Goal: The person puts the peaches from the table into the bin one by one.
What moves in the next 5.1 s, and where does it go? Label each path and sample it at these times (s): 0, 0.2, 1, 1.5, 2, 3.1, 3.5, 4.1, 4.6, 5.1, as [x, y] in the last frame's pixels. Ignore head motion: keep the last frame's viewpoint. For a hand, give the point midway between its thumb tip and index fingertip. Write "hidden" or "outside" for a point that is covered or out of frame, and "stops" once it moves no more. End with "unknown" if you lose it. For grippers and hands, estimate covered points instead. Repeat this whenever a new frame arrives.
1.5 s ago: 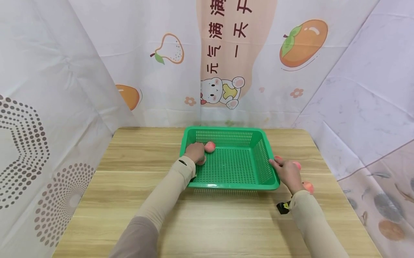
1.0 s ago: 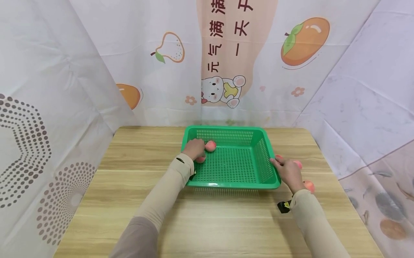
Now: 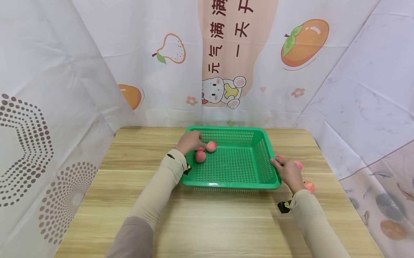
left hand: [208, 142] [207, 140] [192, 138] [184, 139] [178, 146] [177, 165] [175, 177] [175, 183] stops

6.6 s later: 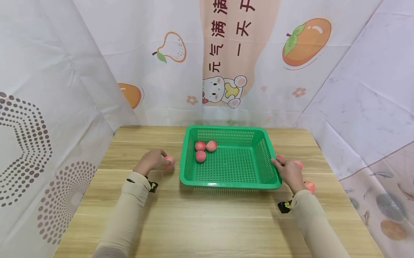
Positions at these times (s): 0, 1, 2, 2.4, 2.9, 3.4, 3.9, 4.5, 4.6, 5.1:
pink peach: [168, 162] [172, 142] [180, 133] [184, 134] [189, 134] [194, 135] [201, 135] [208, 138] [209, 139] [212, 142]
left hand: [171, 162] [175, 141] [182, 132] [187, 133] [193, 133] [197, 134] [205, 135] [212, 138] [212, 138] [215, 142]

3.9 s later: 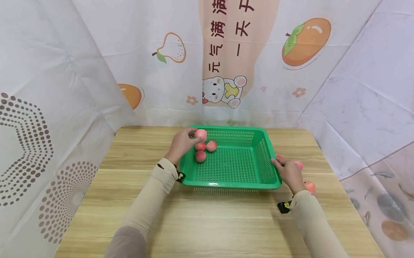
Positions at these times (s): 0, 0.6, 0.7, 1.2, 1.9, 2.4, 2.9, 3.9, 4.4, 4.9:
pink peach: [201, 135] [208, 138] [208, 139] [212, 142] [212, 149] [212, 154] stops
left hand: [205, 134] [211, 138] [212, 138] [215, 142] [216, 149] [217, 155] [214, 159] [214, 157] [215, 147] [214, 142]

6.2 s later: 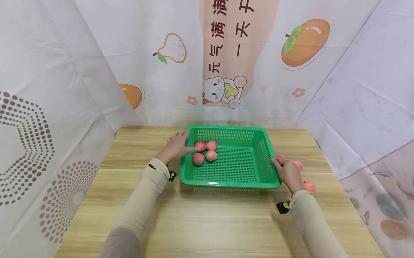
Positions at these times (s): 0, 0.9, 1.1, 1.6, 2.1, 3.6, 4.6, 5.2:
left hand: [197, 139] [187, 144] [187, 146] stops
right hand: [279, 158] [279, 158] [279, 158] [279, 159] [279, 159] [297, 166] [291, 171] [290, 171]

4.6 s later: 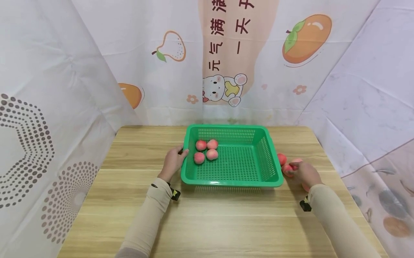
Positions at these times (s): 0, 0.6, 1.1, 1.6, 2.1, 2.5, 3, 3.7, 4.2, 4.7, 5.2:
red-pink peach: [289, 170] [288, 169] [288, 169] [289, 171] [289, 170] [287, 168] [289, 165] [291, 157] [294, 147] [289, 141] [281, 134]
right hand: [292, 169] [292, 169] [291, 171] [293, 173] [292, 170] [291, 166] [295, 164] [296, 155] [299, 146] [294, 140] [284, 133]

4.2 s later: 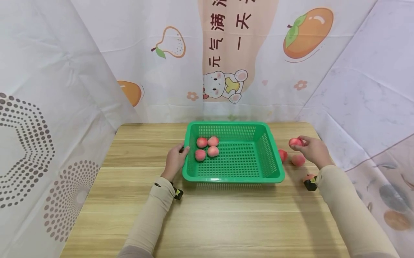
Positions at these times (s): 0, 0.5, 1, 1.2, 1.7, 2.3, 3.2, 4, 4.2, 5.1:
red-pink peach: [296, 143] [290, 137] [282, 131] [278, 129] [269, 126] [254, 128] [240, 134] [233, 142] [231, 142] [228, 143]
right hand: [300, 142] [295, 136] [285, 129] [282, 127] [273, 126] [257, 128] [243, 134] [234, 143] [232, 142] [229, 143]

